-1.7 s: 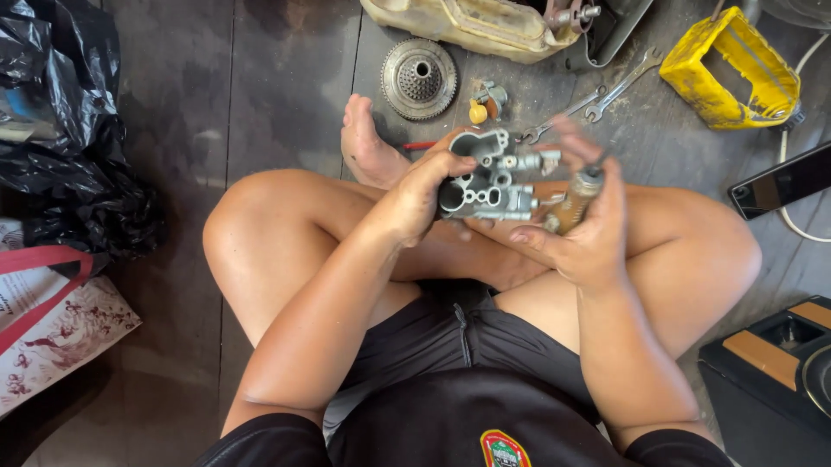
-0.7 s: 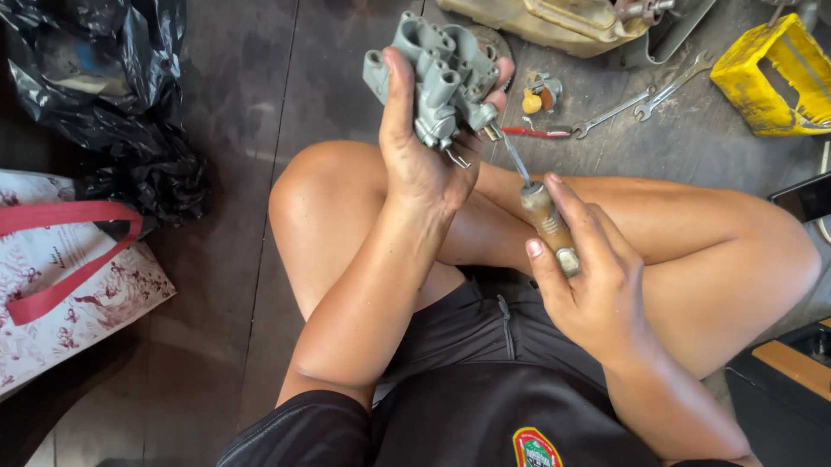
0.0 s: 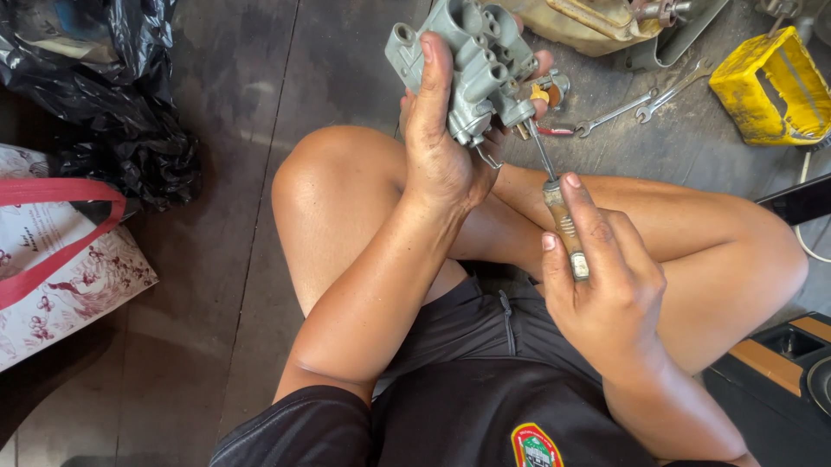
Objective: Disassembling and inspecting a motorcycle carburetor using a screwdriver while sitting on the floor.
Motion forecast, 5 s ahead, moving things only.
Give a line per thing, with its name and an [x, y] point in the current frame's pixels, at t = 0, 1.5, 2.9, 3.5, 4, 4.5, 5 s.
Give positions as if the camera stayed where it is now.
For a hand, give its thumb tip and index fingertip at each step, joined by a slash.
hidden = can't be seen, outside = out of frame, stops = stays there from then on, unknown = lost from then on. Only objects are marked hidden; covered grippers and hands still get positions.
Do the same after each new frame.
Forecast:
grey metal carburetor body: [467, 67] [473, 76] [462, 79] [516, 83] [501, 127] stops
screwdriver with brown and white handle: [560, 211] [561, 229] [554, 216] hidden hidden hidden hidden
left hand: [428, 47]/[498, 23] [451, 74]/[475, 32] [413, 51]/[495, 27] [470, 95]/outside [431, 110]/[492, 70] [431, 96]/[495, 75] [428, 95]/[503, 54]
right hand: [554, 235]/[570, 180] [551, 261]/[561, 199] [548, 250]/[553, 181] [525, 166]/[553, 132] [535, 163]/[564, 150] [541, 182]/[562, 157] [507, 189]/[558, 161]

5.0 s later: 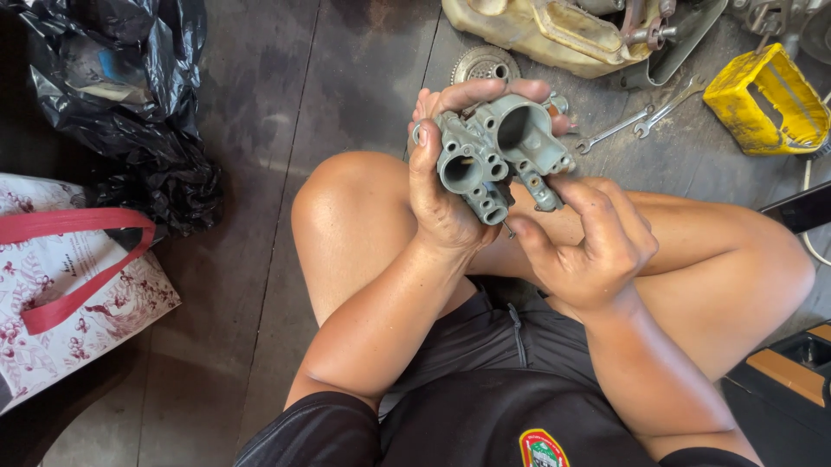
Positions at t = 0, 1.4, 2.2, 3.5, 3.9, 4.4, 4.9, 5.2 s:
grey metal carburetor body: [496, 153] [503, 130] [507, 136] [510, 143] [508, 143] [507, 154] [501, 153] [498, 151]
screwdriver with brown and white handle: hidden [725, 153] [692, 188] [689, 194] [651, 194] [615, 255] [646, 282] [654, 273]
left hand: [428, 126]/[495, 88] [450, 94]/[504, 76] [460, 112]/[506, 86] [455, 110]/[509, 91] [457, 100]/[516, 85] [455, 116]/[518, 103] [451, 137]/[512, 98] [445, 132]/[507, 100]
right hand: [508, 207]/[555, 179] [796, 238]/[806, 136] [724, 236]/[790, 157] [698, 230]/[826, 148] [628, 243]/[732, 158] [653, 321]/[675, 280] [658, 369]/[752, 395] [724, 351]/[823, 338]

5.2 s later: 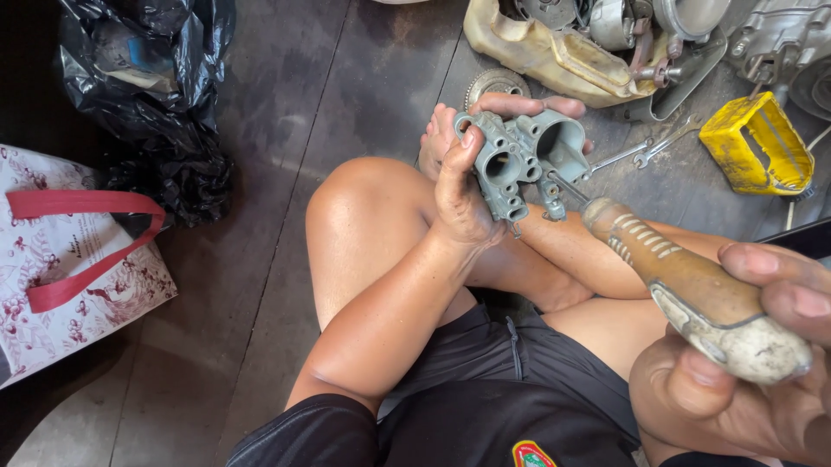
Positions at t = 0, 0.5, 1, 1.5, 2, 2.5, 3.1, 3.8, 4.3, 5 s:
grey metal carburetor body: [523, 158] [523, 166] [522, 166] [522, 175] [528, 181] [523, 172] [524, 168] [525, 171] [522, 161] [530, 160]
screwdriver with brown and white handle: [669, 275] [660, 293] [672, 294] [644, 328] [639, 319] [629, 303] [657, 285] [653, 295] [655, 258] [671, 185]
left hand: [475, 137]/[536, 112] [483, 155]/[540, 120] [484, 169]/[533, 124] [475, 165]/[534, 128] [483, 170]/[545, 136] [482, 169]/[537, 130] [487, 162]/[539, 124] [491, 169]/[541, 129] [498, 166]/[534, 123] [481, 126]/[525, 117]
right hand: [731, 350]/[826, 331] [702, 397]/[808, 381] [687, 403]/[807, 379] [650, 406]/[736, 437] [630, 385]/[692, 417] [594, 361]/[701, 355] [664, 349]/[742, 306] [636, 348]/[800, 351] [649, 288]/[715, 257] [635, 198]/[732, 133]

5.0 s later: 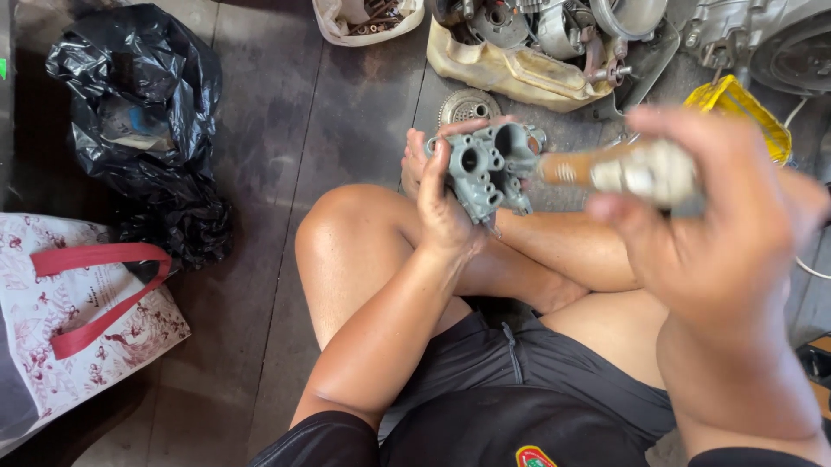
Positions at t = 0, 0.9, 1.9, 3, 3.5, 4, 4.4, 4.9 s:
screwdriver with brown and white handle: [600, 170] [582, 121] [580, 129] [602, 144] [583, 151] [564, 167] [576, 159] [588, 146]
left hand: [440, 143]/[478, 129] [437, 134]/[477, 123] [438, 131]/[446, 141] [444, 131]/[491, 121] [449, 134]/[492, 123] [451, 135]/[501, 130] stops
right hand: [571, 186]/[642, 117] [553, 124]/[611, 64] [557, 143]/[631, 52] [581, 148]/[683, 92] [548, 176]/[628, 100] [562, 199]/[584, 136] [569, 193]/[611, 123] [627, 168]/[641, 96]

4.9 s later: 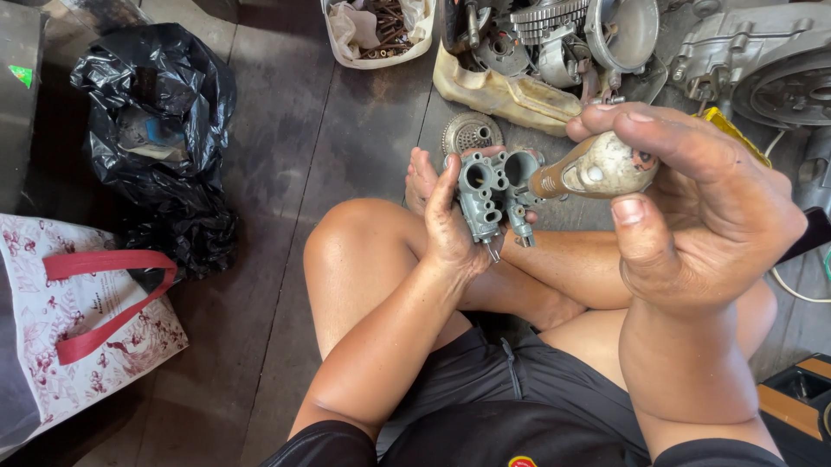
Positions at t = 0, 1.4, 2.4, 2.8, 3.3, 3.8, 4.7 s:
grey metal carburetor body: [496, 189] [495, 191] [494, 192] [496, 199] [553, 238] [546, 223] [517, 216]
screwdriver with brown and white handle: [582, 170] [572, 167] [758, 200] [561, 183] hidden hidden [577, 205]
left hand: [449, 156]/[498, 148] [450, 157]/[497, 147] [444, 157]/[493, 145] [446, 169]/[500, 156] [555, 267]/[571, 229] [566, 243]/[571, 184] [488, 184]/[538, 176]
right hand: [617, 191]/[630, 126] [589, 185]/[629, 128] [824, 243]/[804, 257] [568, 180]/[577, 157] [571, 199]/[528, 190] [615, 207]/[537, 189] [519, 303]/[542, 227]

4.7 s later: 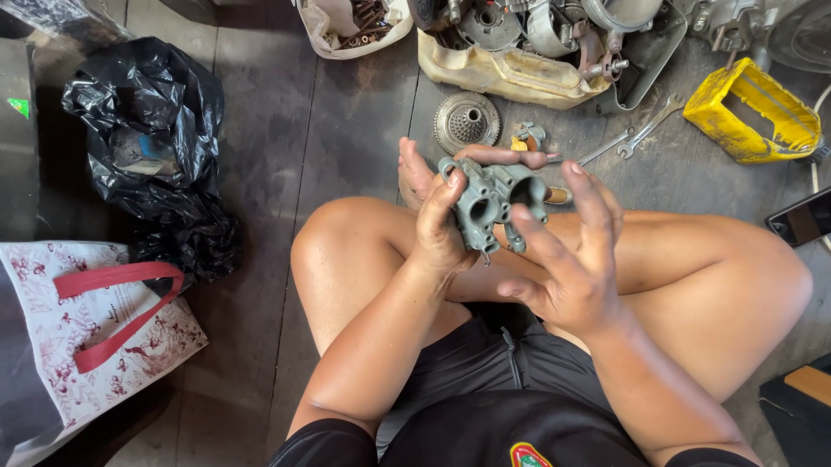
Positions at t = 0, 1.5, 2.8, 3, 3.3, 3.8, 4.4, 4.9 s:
grey metal carburetor body: [493, 201] [518, 280] [511, 185] [513, 185] [512, 179] [500, 164] [496, 159] [505, 163]
left hand: [457, 171]/[516, 155] [518, 338]/[559, 283] [477, 157]/[511, 126] [464, 160]/[502, 132] [467, 156]/[492, 142] [478, 150]/[467, 144] [473, 145]/[464, 141] [473, 154]/[470, 142]
right hand: [495, 294]/[514, 214] [529, 300]/[597, 293] [526, 239]/[553, 168] [497, 234]/[555, 163] [494, 223]/[558, 163] [520, 190]/[547, 173] [536, 196]/[551, 166] [534, 185]/[551, 171]

